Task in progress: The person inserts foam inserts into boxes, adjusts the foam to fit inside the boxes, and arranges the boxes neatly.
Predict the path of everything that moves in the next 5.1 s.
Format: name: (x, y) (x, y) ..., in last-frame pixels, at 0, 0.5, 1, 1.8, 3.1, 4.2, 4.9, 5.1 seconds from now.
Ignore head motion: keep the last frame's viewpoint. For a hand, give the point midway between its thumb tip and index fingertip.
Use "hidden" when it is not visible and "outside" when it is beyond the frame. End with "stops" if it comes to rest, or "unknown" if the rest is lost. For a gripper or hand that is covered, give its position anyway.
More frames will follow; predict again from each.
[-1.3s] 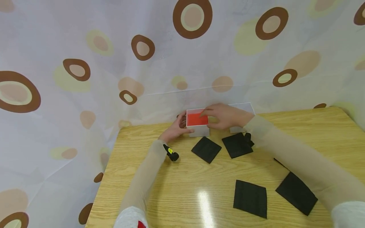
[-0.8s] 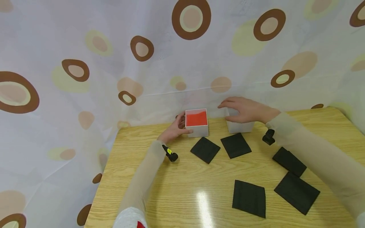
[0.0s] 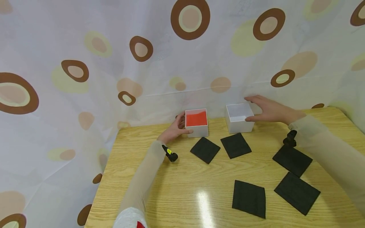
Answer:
left hand: (193, 120) (193, 120) (193, 120) (191, 123) (206, 149) stops

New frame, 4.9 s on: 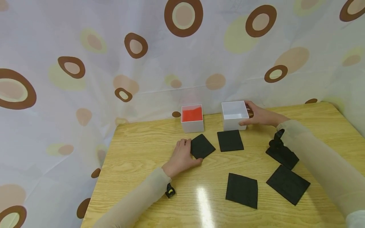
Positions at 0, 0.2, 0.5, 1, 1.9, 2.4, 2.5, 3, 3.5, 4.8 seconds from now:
black foam insert: (202, 147) (203, 147) (205, 146) (212, 130) (227, 110) (233, 106) (234, 107) (235, 110) stops
left hand: (200, 148) (201, 148) (204, 147) (210, 132) (223, 111) (230, 107) (230, 107) (232, 111) (233, 113) (240, 117)

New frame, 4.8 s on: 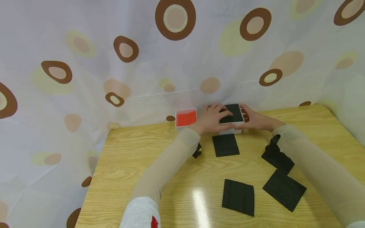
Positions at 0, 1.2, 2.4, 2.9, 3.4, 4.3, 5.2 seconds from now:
left hand: (235, 120) (236, 122) (232, 122) (225, 140) (223, 144) (222, 143) (221, 147)

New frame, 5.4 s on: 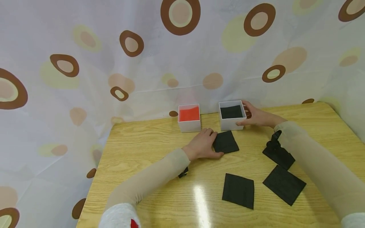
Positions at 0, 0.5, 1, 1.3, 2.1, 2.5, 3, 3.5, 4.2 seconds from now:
black foam insert: (226, 142) (228, 137) (230, 123) (229, 111) (232, 109) stops
left hand: (223, 143) (225, 137) (225, 124) (226, 115) (231, 112) (232, 113) (237, 118) (238, 119) (240, 120)

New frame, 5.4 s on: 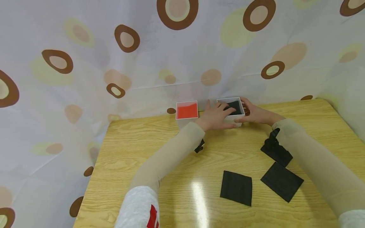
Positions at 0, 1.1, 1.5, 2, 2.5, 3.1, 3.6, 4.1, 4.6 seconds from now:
black foam insert: (237, 187) (237, 187) (237, 187) (237, 187) (236, 188) (235, 189) (231, 181) (230, 152) (232, 121)
left hand: (238, 118) (232, 151) (233, 171) (233, 182) (233, 183) (233, 184) (230, 175) (228, 149) (229, 123)

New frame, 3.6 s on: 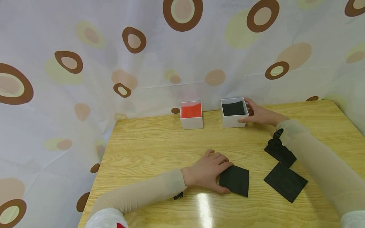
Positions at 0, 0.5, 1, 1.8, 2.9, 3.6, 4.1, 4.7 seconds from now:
black foam insert: (234, 181) (233, 151) (236, 121) (235, 106) stops
left hand: (233, 175) (231, 149) (233, 123) (234, 108) (242, 116) stops

